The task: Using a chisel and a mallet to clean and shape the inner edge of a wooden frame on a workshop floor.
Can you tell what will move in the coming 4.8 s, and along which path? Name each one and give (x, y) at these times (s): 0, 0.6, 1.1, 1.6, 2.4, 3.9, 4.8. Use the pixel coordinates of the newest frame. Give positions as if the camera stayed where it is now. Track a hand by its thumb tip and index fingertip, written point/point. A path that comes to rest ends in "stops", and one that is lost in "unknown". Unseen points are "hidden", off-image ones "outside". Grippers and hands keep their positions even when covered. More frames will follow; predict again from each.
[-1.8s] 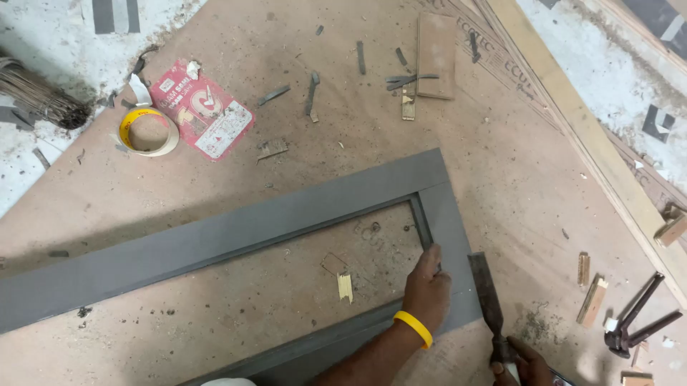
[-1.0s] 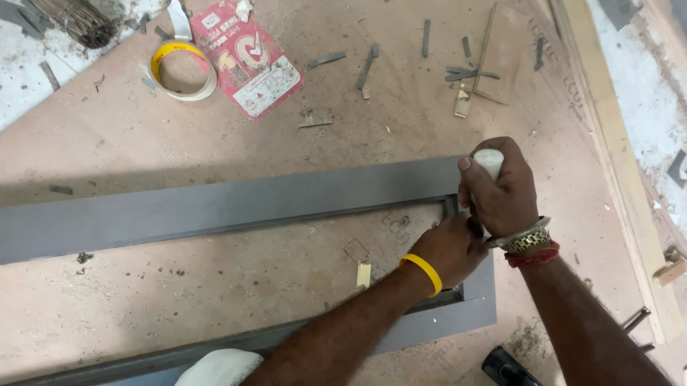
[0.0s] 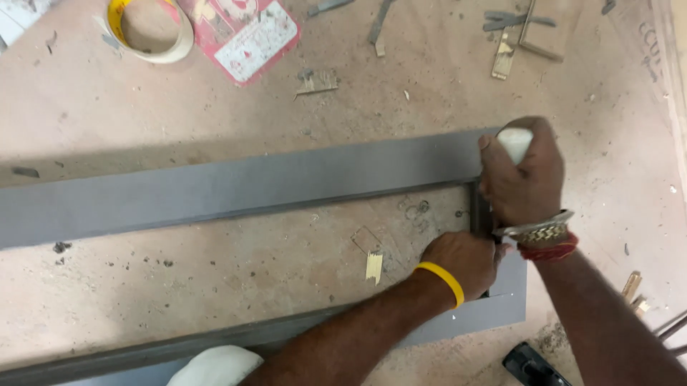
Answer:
chisel with white handle: (503, 188) (510, 182) (507, 194) (501, 195) (491, 191) (491, 188) (482, 189)
right hand: (485, 133)/(503, 133) (481, 136)/(501, 136) (487, 147)/(504, 146) (483, 147)/(502, 146) (473, 146)/(491, 145) (464, 147)/(481, 144) (465, 139)/(478, 139)

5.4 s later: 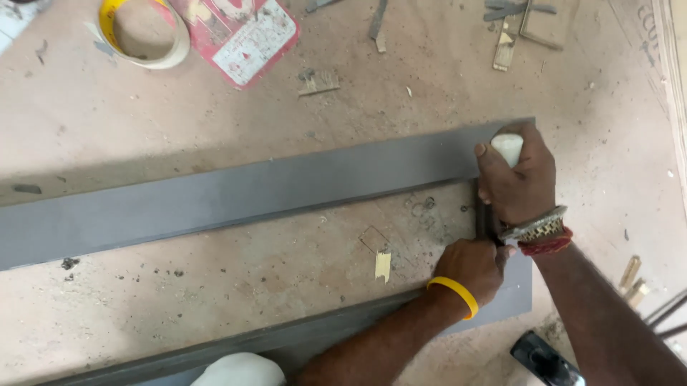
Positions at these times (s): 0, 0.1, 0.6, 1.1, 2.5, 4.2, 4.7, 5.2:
chisel with white handle: (498, 195) (495, 201) (502, 206) (502, 207) outside (410, 303) (407, 300) (403, 299)
left hand: (517, 255)/(494, 275) (517, 255)/(493, 275) (516, 262)/(492, 277) (514, 265)/(490, 289) (486, 279)/(484, 262) (400, 334)/(392, 324) (383, 328)/(392, 301) (384, 323)/(387, 303)
right hand: (480, 149)/(493, 150) (475, 152)/(488, 151) (485, 159)/(497, 159) (484, 164)/(495, 165) (677, 366)/(663, 362) (440, 302)/(419, 318) (420, 285)/(407, 314) (412, 286)/(397, 312)

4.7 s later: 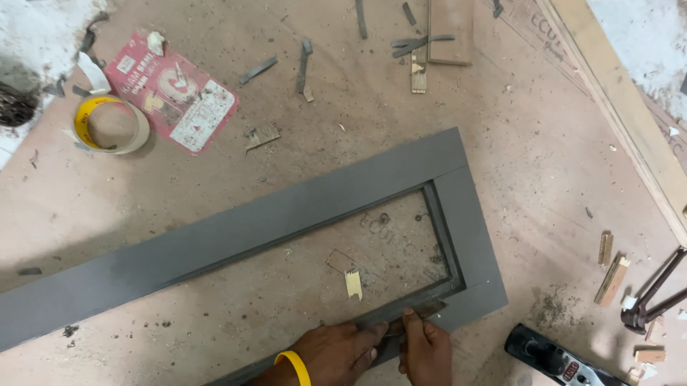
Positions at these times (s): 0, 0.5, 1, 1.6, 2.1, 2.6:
chisel with white handle: (395, 327) (390, 327) (388, 330) (413, 329) (553, 365) (525, 340)
left hand: (371, 359)/(379, 331) (368, 354)/(374, 333) (373, 352)/(380, 330) (396, 355)/(401, 325) (468, 328)/(457, 297) (433, 346)/(424, 317)
right hand: (409, 310)/(401, 341) (400, 312)/(390, 342) (407, 309)/(400, 333) (426, 306)/(418, 330) (578, 352)/(552, 353) (545, 327)/(523, 328)

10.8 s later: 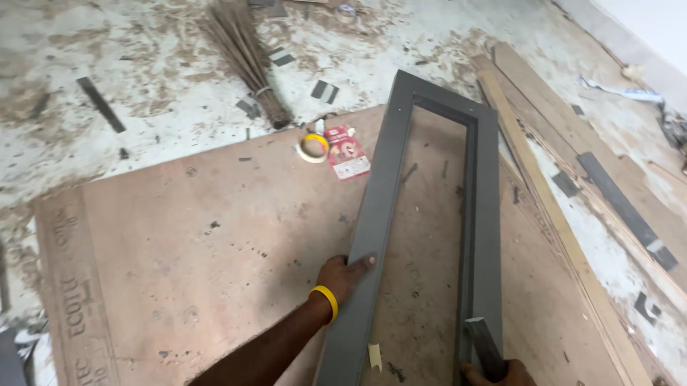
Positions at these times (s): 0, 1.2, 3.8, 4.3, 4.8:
chisel with white handle: (491, 359) (385, 346) hidden hidden (533, 342)
grey rectangular wooden frame: (485, 273) (408, 272) (342, 345) (326, 362) (301, 366)
left hand: (372, 259)/(359, 271) (314, 201)/(293, 211) (220, 371)/(226, 317) (187, 374)/(198, 319) (258, 346)/(249, 330)
right hand: (472, 365)/(503, 372) (367, 344)/(373, 355) unknown

